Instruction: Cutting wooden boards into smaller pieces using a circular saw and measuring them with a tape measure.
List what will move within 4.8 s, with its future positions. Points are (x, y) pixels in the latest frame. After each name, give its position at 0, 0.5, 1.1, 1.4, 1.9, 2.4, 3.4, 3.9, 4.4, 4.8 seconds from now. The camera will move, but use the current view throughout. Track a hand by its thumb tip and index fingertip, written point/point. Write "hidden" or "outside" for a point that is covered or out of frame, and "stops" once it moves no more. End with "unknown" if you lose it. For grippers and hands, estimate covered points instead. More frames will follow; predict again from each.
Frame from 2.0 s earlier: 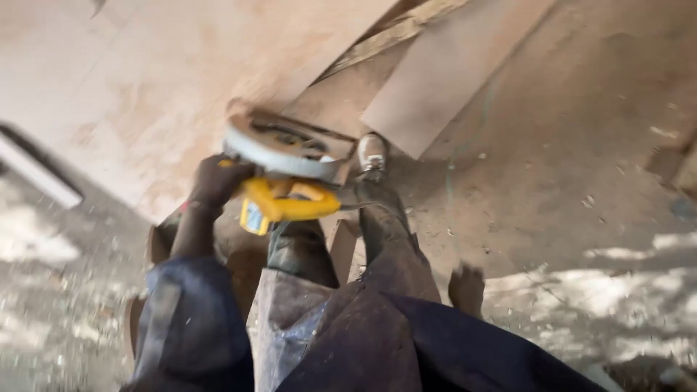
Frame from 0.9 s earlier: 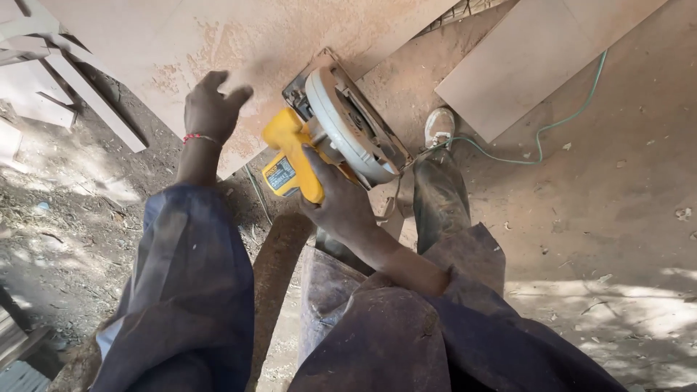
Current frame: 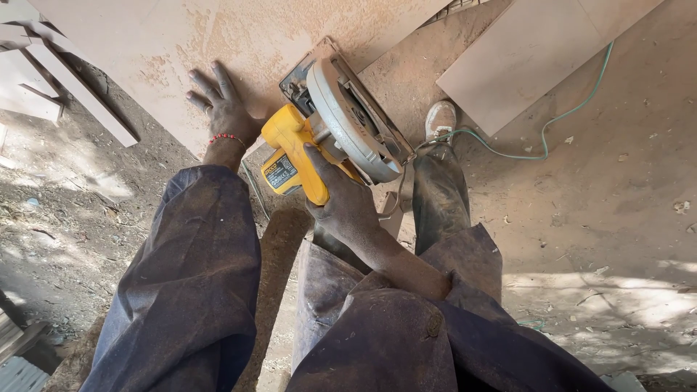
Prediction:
yellow circular saw: (330, 127) (328, 125) (325, 122) (325, 119) (315, 108) (306, 99) (276, 58) (251, 27) outside outside
left hand: (274, 112)/(212, 64) (276, 114)/(211, 63) (264, 126)/(213, 63) (259, 127)/(214, 65) (247, 128)/(213, 64) (253, 130)/(223, 69) (249, 135)/(227, 77) (248, 132)/(231, 74) (246, 138)/(235, 87) (240, 140)/(230, 89)
right hand: (308, 198)/(312, 146) (305, 194)/(309, 143) (305, 192)/(304, 142) (304, 191)/(303, 141) (293, 180)/(290, 129) (289, 170)/(285, 118) (252, 131)/(243, 71) (223, 104)/(215, 37) (194, 74)/(185, 2) (162, 34)/outside

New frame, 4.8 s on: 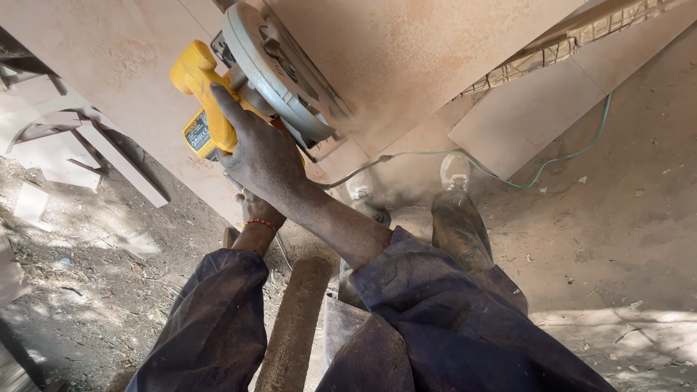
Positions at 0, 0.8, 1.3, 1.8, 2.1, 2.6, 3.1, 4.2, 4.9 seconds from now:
yellow circular saw: (253, 82) (233, 63) (258, 90) (420, 212) (439, 225) (413, 235) (383, 236) (199, 156) (202, 147)
wide board with pencil lines: (158, 71) (158, 71) (158, 71) (105, 27) (142, 60) (155, 115) (175, 175) (82, 137) (82, 137)
plain rectangular board: (419, 44) (419, 44) (419, 44) outside outside (386, 17) (375, 56) (200, 64) (200, 64)
left hand: (271, 209)/(263, 166) (268, 207)/(262, 159) (267, 203)/(262, 154) (254, 174)/(220, 127) (179, 158)/(194, 177) (197, 197)/(220, 209) (221, 249)/(231, 266) (253, 154)/(190, 106) (189, 102)/(167, 87)
right hand: (220, 147)/(214, 86) (194, 127)/(191, 57) (214, 161)/(215, 108) (366, 241)/(379, 185) (408, 255)/(425, 209) (400, 268)/(410, 225) (383, 283)/(393, 232) (197, 222)/(178, 181) (161, 208)/(156, 173)

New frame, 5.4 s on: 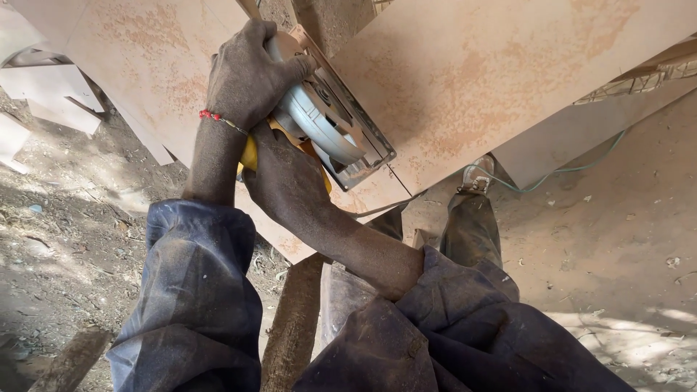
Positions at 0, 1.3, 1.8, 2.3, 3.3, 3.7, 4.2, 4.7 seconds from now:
yellow circular saw: (307, 118) (304, 111) (306, 107) (305, 104) (381, 200) (506, 208) (612, 274) (673, 297)
wide board with pencil lines: (194, 93) (194, 93) (194, 93) (194, 93) (224, 134) (228, 160) (279, 190) (418, 205)
left hand: (311, 60)/(283, 50) (315, 61)/(280, 29) (314, 62)/(281, 31) (296, 55)/(259, 28) (264, 218)/(240, 224) (238, 238)/(225, 243) (231, 268)/(232, 256) (329, 302)/(331, 301)
right hand: (252, 169)/(250, 130) (258, 168)/(261, 137) (262, 169)/(264, 138) (267, 168)/(262, 129) (371, 240)/(375, 180) (489, 243)/(504, 194) (597, 292)/(609, 256) (664, 309)/(668, 271)

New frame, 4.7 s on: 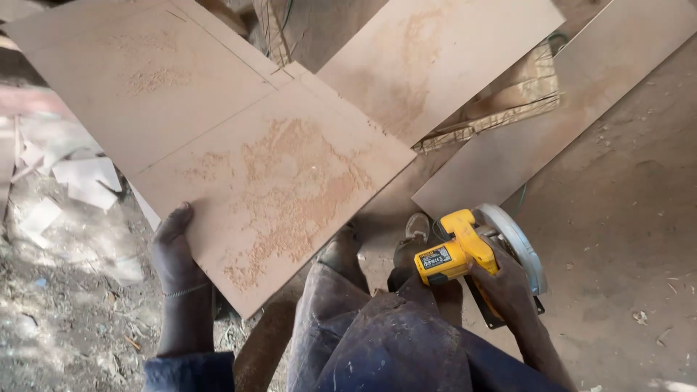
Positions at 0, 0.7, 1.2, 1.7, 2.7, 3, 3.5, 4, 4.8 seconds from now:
yellow circular saw: (481, 253) (481, 246) (484, 258) (508, 277) (483, 131) (473, 117) (463, 114) (467, 128) (469, 132)
wide board with pencil lines: (218, 131) (321, 20) (492, 79) (484, 26) stops
plain rectangular board: (436, 54) (436, 54) (436, 54) (436, 54) (338, 87) (251, 65) (235, 80) (282, 80) (239, 110)
left hand: (191, 208)/(194, 210) (268, 86)/(259, 89) (438, 95)/(432, 93) (375, 120)/(371, 120) (315, 50)/(301, 49) (209, 65)/(192, 77) (229, 174)/(219, 180) (296, 220)/(283, 214) (215, 119)/(190, 109)
right hand: (468, 258)/(482, 238) (470, 249)/(491, 233) (472, 260)/(489, 243) (496, 277)/(512, 263) (456, 137)/(480, 123) (446, 105)/(467, 97) (453, 99)/(470, 92) (455, 119)/(472, 105) (449, 112)/(461, 108)

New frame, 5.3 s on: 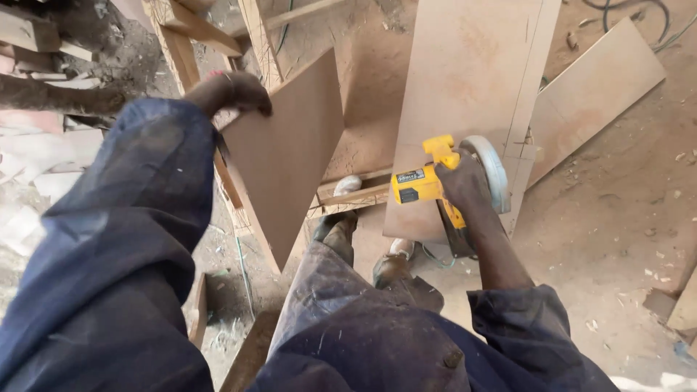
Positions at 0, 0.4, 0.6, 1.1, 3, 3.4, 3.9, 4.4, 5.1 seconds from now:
yellow circular saw: (455, 182) (456, 172) (457, 173) (452, 167) (436, 161) (427, 160) (430, 157) (423, 158) (441, 169)
plain rectangular board: (285, 152) (263, 89) (248, 36) (245, 56) hidden outside outside outside outside
left hand: (268, 108)/(259, 101) (216, 100)/(230, 114) (292, 147)/(289, 146) (205, 51)/(154, 33) unknown
right hand: (442, 160)/(454, 150) (433, 156)/(450, 147) (435, 155)/(451, 146) (435, 154)/(453, 145) (426, 138)/(440, 141) (409, 131)/(429, 137) (407, 144)/(427, 142) (422, 151)/(434, 136) (416, 156)/(441, 140)

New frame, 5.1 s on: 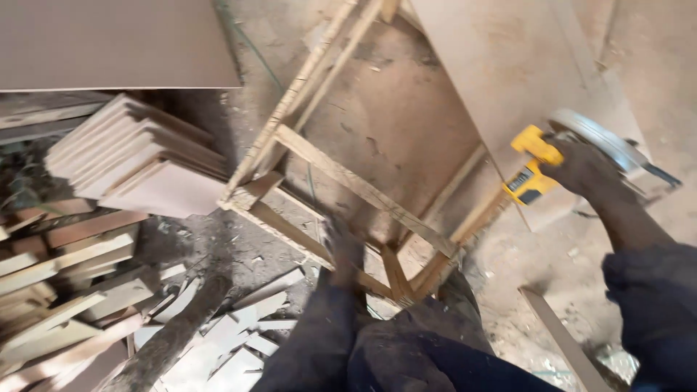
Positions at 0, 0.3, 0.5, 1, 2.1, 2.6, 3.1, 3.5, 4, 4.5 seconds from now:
yellow circular saw: (577, 161) (593, 161) (598, 163) (603, 177) (633, 167) outside (674, 274) (649, 261) (670, 257) (653, 254)
wide board with pencil lines: (528, 76) (528, 76) (528, 76) (528, 76) (528, 76) (564, 128) (556, 107) (647, 124) (633, 125) (646, 122)
left hand: (361, 228)/(336, 212) (437, 276)/(418, 251) (450, 242)/(431, 226) (508, 234)/(490, 224) (456, 143)/(447, 151) (479, 120)/(473, 128) (492, 146)/(486, 150) (563, 172)/(550, 172) (530, 172)/(527, 134) (564, 151)/(537, 116)
right hand: (545, 166)/(549, 137) (557, 165)/(563, 144) (563, 165)/(570, 146) (591, 179)/(595, 157) (621, 180)/(616, 160) outside (666, 277)/(662, 264) (645, 273)/(637, 256) (666, 268)/(662, 251) (650, 267)/(645, 248)

